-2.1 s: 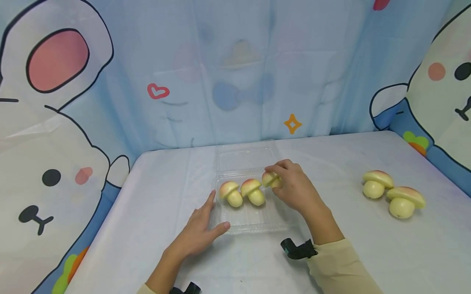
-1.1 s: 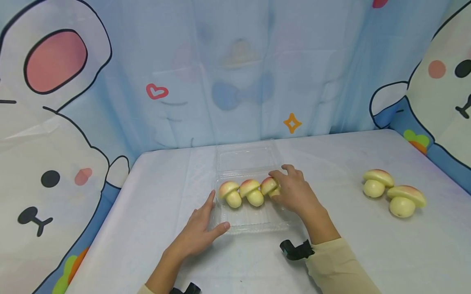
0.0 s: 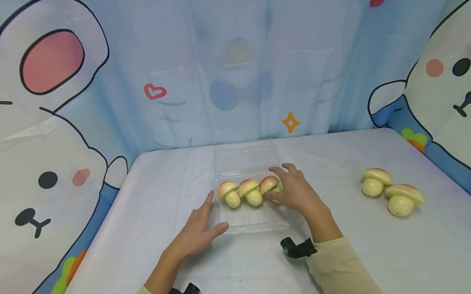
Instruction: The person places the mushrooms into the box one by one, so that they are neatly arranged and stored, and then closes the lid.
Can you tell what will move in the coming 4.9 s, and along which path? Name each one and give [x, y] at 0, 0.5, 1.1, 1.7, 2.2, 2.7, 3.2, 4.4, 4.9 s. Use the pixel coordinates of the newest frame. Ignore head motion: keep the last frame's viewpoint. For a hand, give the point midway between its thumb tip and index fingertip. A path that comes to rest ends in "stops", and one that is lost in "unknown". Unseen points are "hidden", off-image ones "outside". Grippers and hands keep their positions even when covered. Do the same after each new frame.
right hand: [281, 180] [285, 171] [295, 161] [314, 153] [327, 149] [346, 146] [358, 146] [407, 171] [407, 184]

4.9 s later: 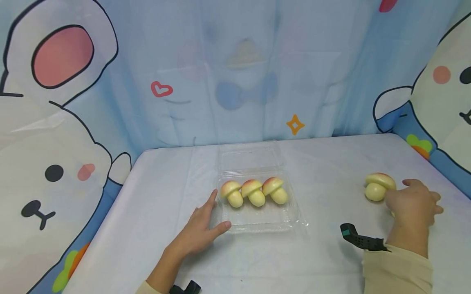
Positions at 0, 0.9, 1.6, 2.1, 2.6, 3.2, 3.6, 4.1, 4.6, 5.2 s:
yellow mushroom with red-tinted cap: hidden [406, 193] [413, 188] [408, 180] [389, 169] [370, 163] [366, 162] [352, 161] [337, 160] [311, 162]
right hand: [412, 189] [422, 188] [428, 185] [424, 174] [402, 163] [383, 156] [377, 155] [363, 152] [347, 151] [320, 154]

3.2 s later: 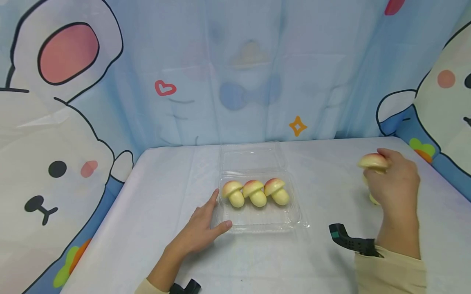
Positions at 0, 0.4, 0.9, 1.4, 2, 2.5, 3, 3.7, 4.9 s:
yellow mushroom with red-tinted cap: [373, 166] [369, 165] [355, 163] [340, 162] [314, 163] [284, 171] [262, 184] [248, 202] [246, 211]
right hand: [386, 159] [380, 157] [365, 154] [349, 153] [322, 155] [293, 165] [272, 178] [259, 197] [256, 206]

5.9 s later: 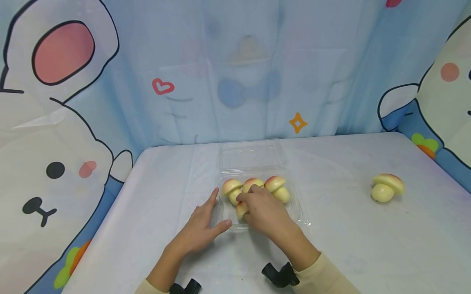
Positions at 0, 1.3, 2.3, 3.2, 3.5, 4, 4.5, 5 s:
right hand: [257, 206] [263, 183] [290, 163] [321, 151] [331, 148] [348, 145] [371, 146] [390, 155]

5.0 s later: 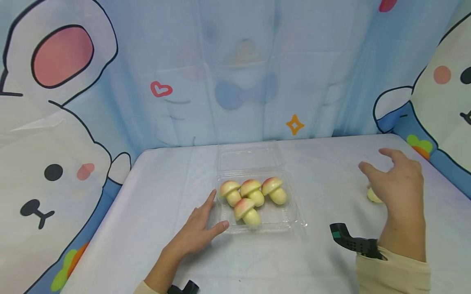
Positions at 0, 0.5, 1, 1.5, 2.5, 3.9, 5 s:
yellow mushroom with red-tinted cap: [375, 193] [375, 193] [375, 193] [380, 185] [379, 185] [382, 165] [359, 156]
right hand: [385, 156] [401, 168] [390, 176] [392, 180] [395, 182] [398, 161] [375, 150]

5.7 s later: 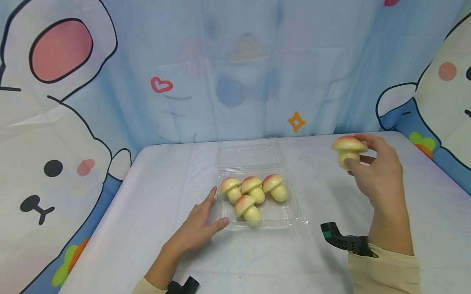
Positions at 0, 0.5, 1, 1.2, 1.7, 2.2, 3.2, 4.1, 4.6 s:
yellow mushroom with red-tinted cap: [349, 152] [342, 152] [331, 153] [324, 154] [310, 159] [297, 168] [279, 192] [271, 206] [270, 207]
right hand: [362, 146] [355, 147] [344, 149] [336, 151] [321, 156] [306, 165] [288, 189] [282, 203] [283, 204]

